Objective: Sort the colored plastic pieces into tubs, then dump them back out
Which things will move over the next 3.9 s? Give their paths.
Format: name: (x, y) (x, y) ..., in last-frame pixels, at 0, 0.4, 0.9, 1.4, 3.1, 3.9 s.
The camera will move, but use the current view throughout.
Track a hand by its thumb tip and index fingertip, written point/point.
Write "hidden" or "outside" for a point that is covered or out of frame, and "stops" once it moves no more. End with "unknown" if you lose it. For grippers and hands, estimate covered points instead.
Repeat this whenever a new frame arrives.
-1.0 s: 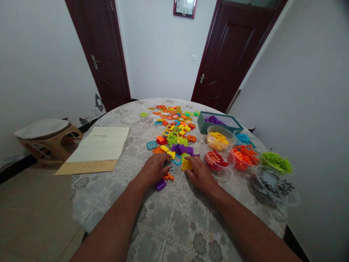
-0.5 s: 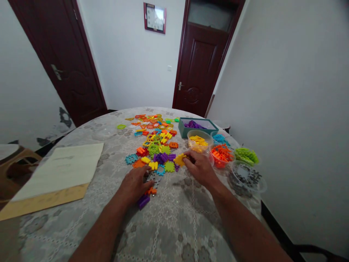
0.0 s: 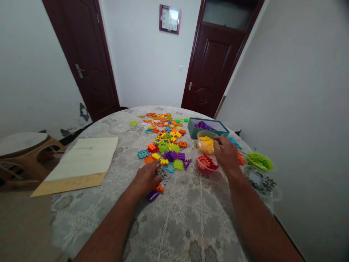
gray gear piece: (163, 172) (163, 174) (163, 179) (166, 174) hidden (246, 140)
blue toothed frame piece: (170, 168) (170, 168) (170, 168) hidden (168, 170) (165, 160)
left hand: (159, 178)/(162, 164) (159, 179)/(162, 171) (159, 178)/(161, 174) (162, 181)/(166, 173) (166, 174)/(165, 174) (163, 167)/(162, 166)
right hand: (214, 142)/(211, 139) (169, 184)/(166, 177) (168, 187)/(167, 179) (170, 179)/(168, 170) unknown

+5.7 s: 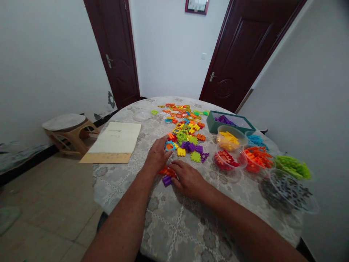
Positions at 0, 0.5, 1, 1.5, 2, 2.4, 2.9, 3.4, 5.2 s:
small orange ridged piece: (171, 172) (179, 163) (173, 175) (179, 160) (183, 158) (183, 157) hidden hidden hidden
flat orange square piece: (163, 171) (163, 171) (162, 170) (162, 169) (161, 167) (161, 157) (182, 157) (182, 161) (187, 157)
blue toothed frame piece: (170, 147) (170, 152) (175, 160) stops
left hand: (171, 151)/(171, 137) (167, 152)/(172, 144) (170, 154)/(175, 148) (169, 154)/(174, 149) (159, 172)/(161, 160) (163, 163)/(161, 153) (181, 164)/(182, 153) (161, 149)/(163, 143) (184, 153)/(182, 157)
right hand: (174, 179)/(167, 168) (183, 171)/(176, 163) (179, 175)/(175, 177) (182, 165)/(179, 167) (186, 159)/(184, 161) (185, 159)/(183, 161) (183, 164)/(182, 163) (183, 161)/(182, 162) (184, 159)/(185, 158)

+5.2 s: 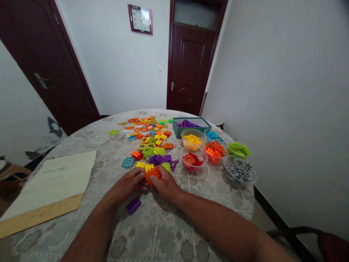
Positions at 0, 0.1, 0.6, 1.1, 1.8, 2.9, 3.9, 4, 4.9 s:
flat orange square piece: (153, 175) (156, 171) (213, 139) hidden hidden hidden hidden hidden hidden
blue toothed frame piece: (141, 183) (141, 183) (141, 183) (141, 183) (141, 183) (152, 169) (164, 168) (175, 157) hidden
blue perforated gear piece: (129, 162) (129, 162) (129, 162) (129, 162) (128, 165) (143, 175) (161, 170) (173, 159) hidden
purple double-tube piece: (134, 206) (134, 206) (134, 206) (134, 206) (134, 206) (134, 206) (136, 201) (137, 201) (141, 174)
left hand: (148, 173)/(149, 177) (146, 171)/(145, 175) (117, 164)/(117, 162) (120, 166)/(121, 165) (129, 172)/(130, 164) (141, 168)/(146, 170) (136, 208)/(140, 192) (134, 209)/(140, 197) (147, 175)/(147, 170)
right hand: (151, 178)/(152, 176) (156, 172)/(156, 167) (213, 140)/(214, 135) (215, 141)/(212, 137) (157, 183)/(148, 179) (156, 176)/(153, 174) (165, 168)/(162, 165) (177, 157)/(174, 153) (206, 130)/(203, 129)

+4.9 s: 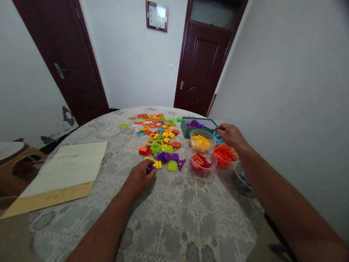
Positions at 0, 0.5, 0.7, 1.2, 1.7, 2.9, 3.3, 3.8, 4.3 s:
purple double-tube piece: (149, 169) (148, 169) (148, 168) (149, 165) (151, 162) (190, 125) hidden hidden hidden
purple triangular piece: (181, 164) (180, 167) (179, 169) (178, 172) (163, 170) hidden hidden hidden hidden
purple ridged block: (175, 156) (175, 156) (175, 156) (175, 156) (175, 156) (175, 156) (175, 156) (169, 156) (168, 155)
left hand: (155, 170)/(155, 166) (151, 169)/(153, 163) (151, 169)/(153, 163) (151, 162)/(152, 160) (153, 166)/(157, 158) (150, 162)/(152, 163) stops
right hand: (218, 131)/(214, 131) (182, 167)/(178, 157) (183, 167)/(181, 161) (181, 172)/(180, 169) (160, 170)/(161, 168) (190, 128)/(190, 127) (195, 121)/(193, 118) (174, 160)/(173, 155) (166, 156)/(167, 157)

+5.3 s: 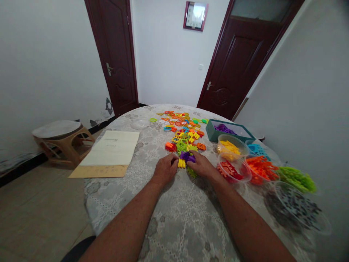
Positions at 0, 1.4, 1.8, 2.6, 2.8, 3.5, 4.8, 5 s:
purple ridged block: (191, 159) (221, 126) hidden hidden hidden hidden hidden hidden
purple ridged block: (184, 156) (184, 156) (184, 156) (187, 162) (195, 160) hidden hidden hidden
lime green gear piece: (191, 172) (191, 172) (191, 172) (191, 172) (191, 172) (191, 172) (196, 175) (200, 177)
yellow ridged block: (182, 164) (179, 161) (179, 162) (180, 163) (184, 170) (185, 171) (184, 169) (184, 167)
left hand: (177, 161)/(180, 162) (177, 160)/(179, 161) (175, 161)/(179, 156) (178, 166)/(181, 162) (183, 174)/(183, 168) (178, 171)/(182, 165) stops
right hand: (190, 162)/(189, 152) (218, 121)/(219, 117) (190, 149)/(186, 144) (187, 167)/(182, 158) (205, 146)/(200, 143) (201, 170)/(199, 169) (193, 181)/(193, 170) (197, 177)/(198, 173)

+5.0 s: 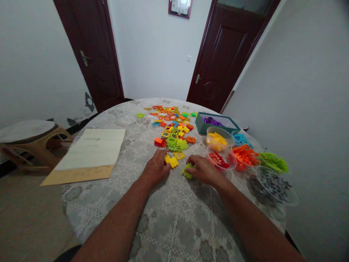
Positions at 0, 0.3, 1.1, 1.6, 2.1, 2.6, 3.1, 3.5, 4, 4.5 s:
lime green gear piece: (188, 171) (185, 163) (188, 152) (260, 137) hidden hidden hidden hidden hidden hidden
small yellow tube piece: (167, 159) (165, 158) (165, 157) (164, 156) (164, 156) (165, 156) (171, 157) (171, 160) (172, 159) (173, 167)
left hand: (167, 164)/(170, 150) (165, 161)/(170, 152) (166, 161)/(169, 152) (166, 160)/(167, 151) (165, 160)/(167, 152) (165, 160)/(168, 149) (174, 165)/(177, 154) (173, 159)/(173, 157) (176, 162)/(174, 157) (174, 159)/(178, 160)
right hand: (186, 170)/(187, 166) (187, 159)/(187, 160) (189, 152)/(191, 150) (266, 138)/(266, 132) (274, 148)/(273, 148) (266, 144)/(262, 142) (177, 161)/(176, 156) (177, 170)/(174, 164) (175, 168)/(174, 165) (175, 169)/(175, 168)

